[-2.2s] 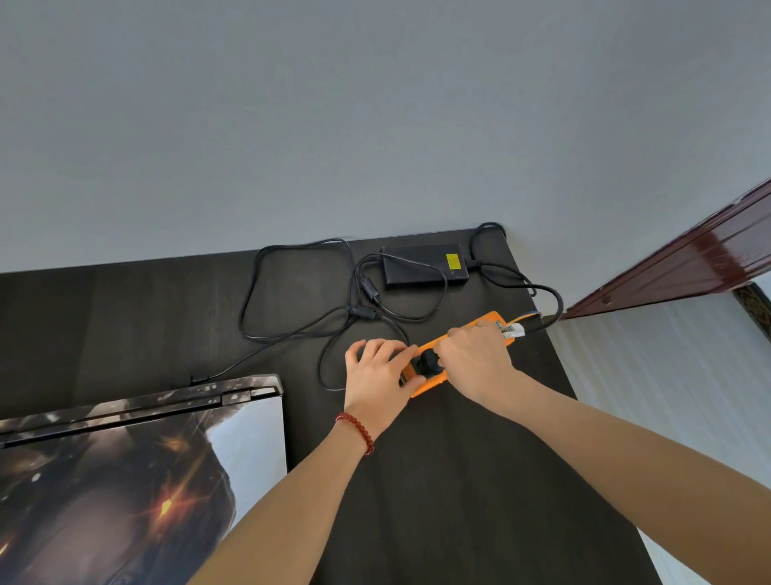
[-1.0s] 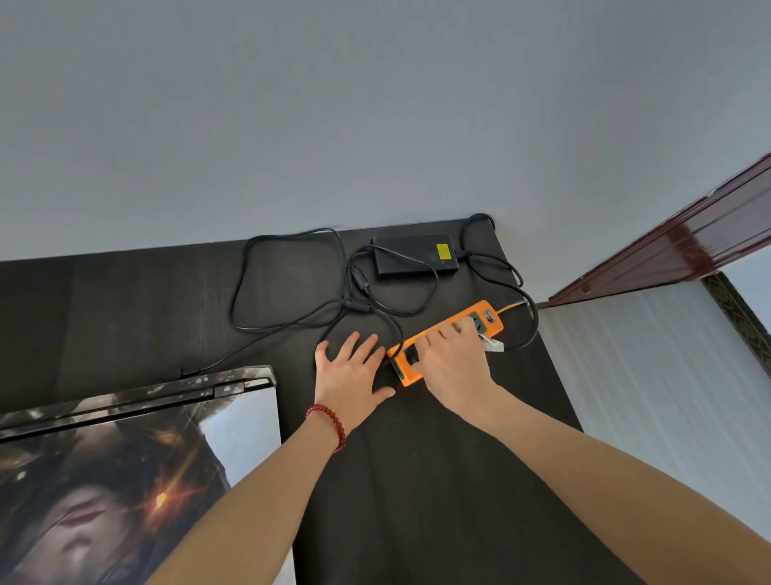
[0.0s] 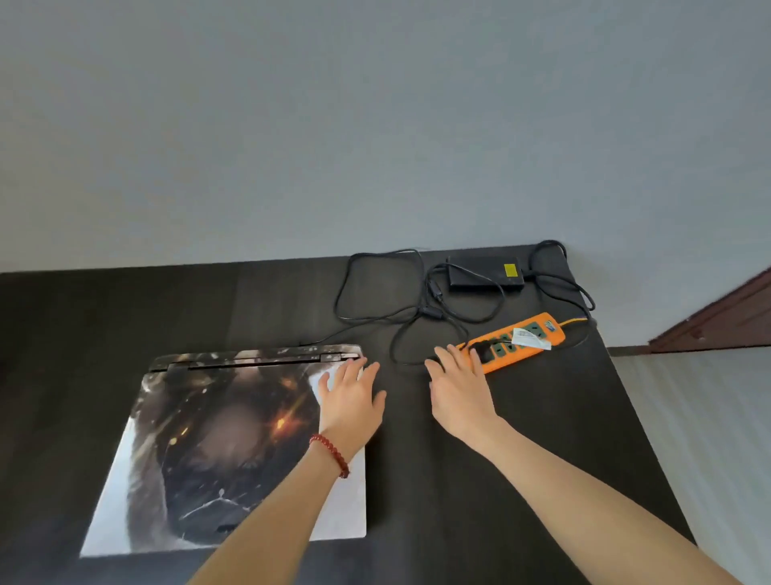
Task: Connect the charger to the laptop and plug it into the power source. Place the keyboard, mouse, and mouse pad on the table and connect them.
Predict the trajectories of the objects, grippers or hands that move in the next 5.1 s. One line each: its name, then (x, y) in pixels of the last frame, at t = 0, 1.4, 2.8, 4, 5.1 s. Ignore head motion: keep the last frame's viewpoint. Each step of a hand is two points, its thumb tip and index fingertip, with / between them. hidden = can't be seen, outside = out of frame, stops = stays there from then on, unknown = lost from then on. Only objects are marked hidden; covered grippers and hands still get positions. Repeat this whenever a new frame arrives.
left hand: (383, 383)/(375, 354) outside outside outside outside
right hand: (431, 385)/(426, 355) outside outside outside outside

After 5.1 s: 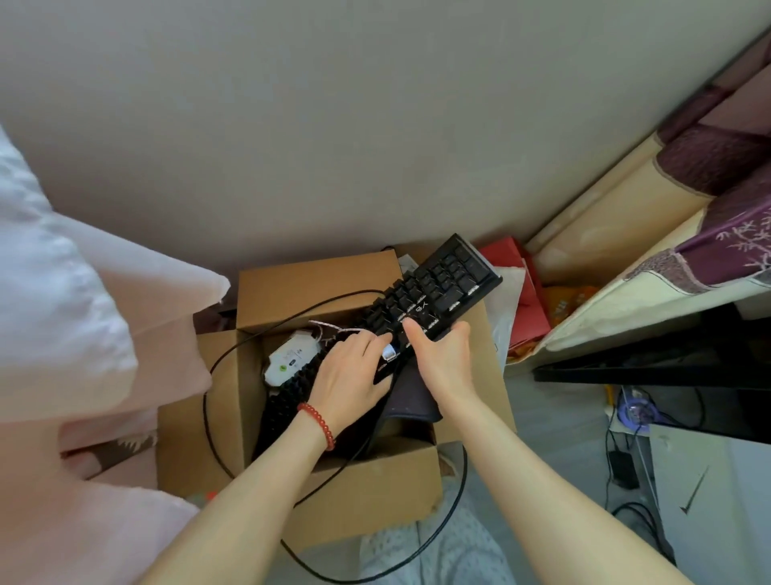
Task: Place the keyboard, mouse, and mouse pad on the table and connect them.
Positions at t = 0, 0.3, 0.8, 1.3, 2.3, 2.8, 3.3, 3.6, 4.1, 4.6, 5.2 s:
black keyboard: (388, 328) (377, 342) (406, 357) (414, 355) hidden hidden hidden outside outside outside outside
white wired mouse: (293, 358) (293, 358) (290, 355) (290, 353) outside outside hidden outside outside outside outside
black and green mouse pad: (410, 396) (401, 406) (408, 443) (420, 443) hidden hidden hidden hidden outside hidden hidden
left hand: (386, 377)/(386, 339) (371, 354)/(376, 351) (330, 356)/(340, 331) (330, 364)/(334, 359) unknown
right hand: (407, 315)/(435, 322) (409, 314)/(439, 326) (442, 357)/(454, 365) (449, 360)/(458, 365) unknown

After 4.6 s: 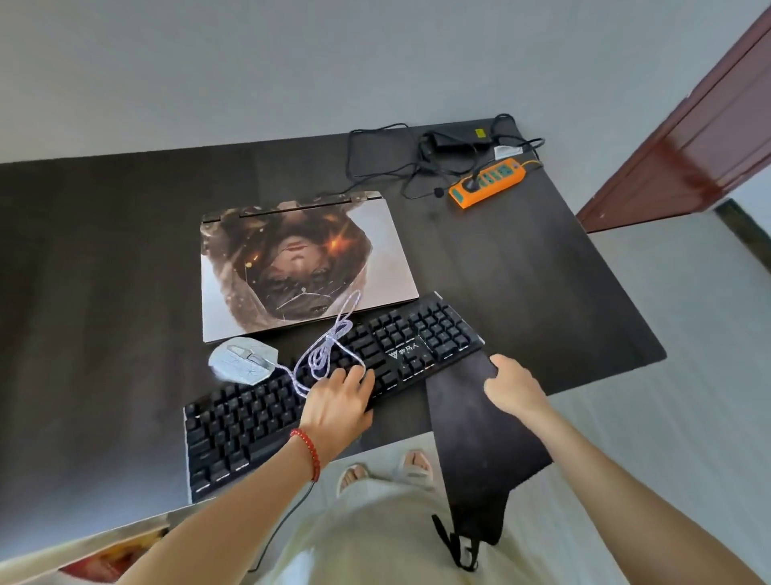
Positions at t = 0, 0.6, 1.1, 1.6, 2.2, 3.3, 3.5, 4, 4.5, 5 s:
black keyboard: (328, 392) (324, 394) (422, 359) stops
black and green mouse pad: (482, 434) (492, 389) (462, 371) (470, 358) (572, 202) (543, 260) (570, 274) (550, 267) (532, 268) (534, 264)
left hand: (357, 442)/(360, 394) (373, 439)/(371, 403) (374, 373)/(362, 350) (390, 363)/(376, 337) (465, 186)/(458, 196) (494, 259)/(480, 255) (532, 229)/(530, 184) (469, 256)/(466, 263) (447, 235)/(442, 224) (463, 279)/(457, 265)
right hand: (490, 382)/(481, 370) (471, 317)/(475, 296) (471, 338)/(479, 314) (493, 317)/(503, 320) (576, 255)/(562, 245) (594, 268)/(599, 260) (610, 235)/(596, 227) (523, 234)/(513, 219) (510, 322)/(516, 295) (514, 299)/(515, 274)

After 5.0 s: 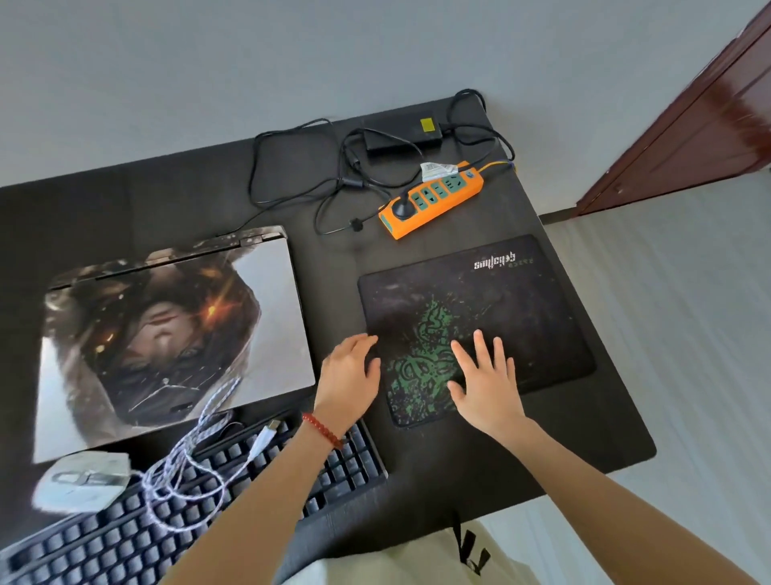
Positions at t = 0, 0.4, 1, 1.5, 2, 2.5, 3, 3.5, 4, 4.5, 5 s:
black keyboard: (193, 513) (227, 503) (326, 453) stops
white wired mouse: (82, 481) (82, 481) (60, 485) (57, 487) (94, 429) (366, 320) (428, 284) (369, 297) (434, 322) (448, 326) (448, 326)
left hand: (374, 357)/(372, 332) (199, 470)/(168, 437) (90, 511)/(120, 457) (39, 519)/(48, 462) (78, 422)/(98, 391) (382, 295)/(345, 293) (449, 258)/(439, 237) (390, 282)/(383, 251) (459, 300)/(414, 279) (468, 283)/(434, 219) (378, 257)/(386, 271)
right hand: (447, 375)/(455, 336) (295, 451)/(319, 385) (205, 483)/(206, 426) (181, 448)/(185, 440) (222, 360)/(217, 360) (609, 333)/(617, 312) (521, 273)/(514, 270) (472, 285)/(500, 294) (545, 231)/(552, 221) (534, 243)/(529, 207) (445, 262)/(456, 222)

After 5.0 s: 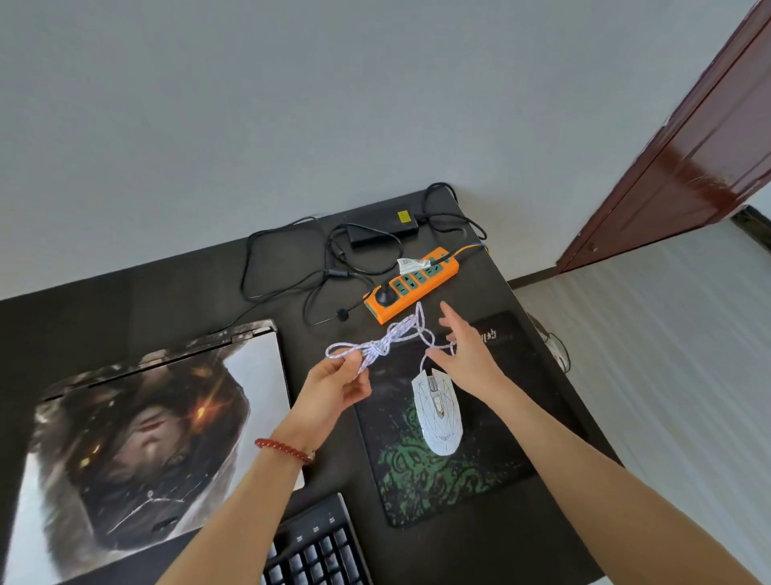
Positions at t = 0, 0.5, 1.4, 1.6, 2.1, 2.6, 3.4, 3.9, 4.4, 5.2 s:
white wired mouse: (437, 411) (437, 411) (437, 411) (437, 411) (435, 404) (454, 401) stops
left hand: (360, 353)/(368, 369) (301, 364)/(311, 366) (376, 389)/(376, 401) (393, 358)/(397, 367) (357, 408)/(359, 384) (368, 426)/(370, 404) (267, 417)/(253, 396) (266, 416)/(251, 393) (264, 419)/(250, 394) (264, 405)/(252, 387)
right hand: (427, 349)/(435, 309) (503, 318)/(500, 323) (478, 299)/(461, 297) (472, 325)/(461, 309) (409, 420)/(451, 400) (462, 371)/(471, 393) (309, 408)/(307, 404) (317, 401)/(313, 403) (328, 425)/(316, 424) (325, 408)/(312, 399)

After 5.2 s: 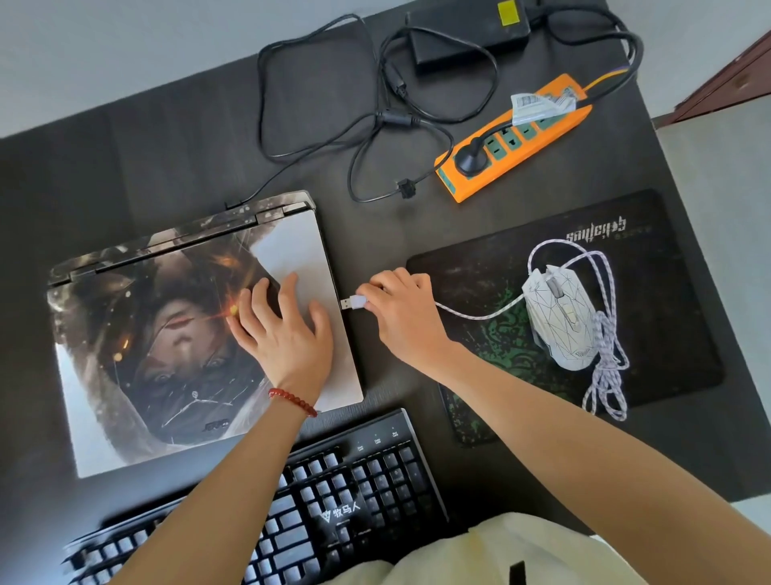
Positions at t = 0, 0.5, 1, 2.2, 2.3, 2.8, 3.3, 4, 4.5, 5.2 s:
black keyboard: (275, 516) (275, 516) (275, 516) (226, 580) (228, 575) outside outside outside outside outside
left hand: (307, 306)/(291, 283) (307, 306)/(291, 283) (311, 303)/(290, 275) (175, 481)/(184, 466) (166, 515)/(165, 494) (107, 572)/(56, 537) outside outside outside (71, 562)/(80, 557)
right hand: (381, 310)/(365, 299) (379, 305)/(364, 298) (378, 302)/(362, 296) (267, 494)/(262, 462) (234, 534)/(219, 480) (191, 560)/(201, 475) (236, 489)/(262, 500) (217, 517)/(242, 528) outside/(83, 556) (115, 552)/(70, 549)

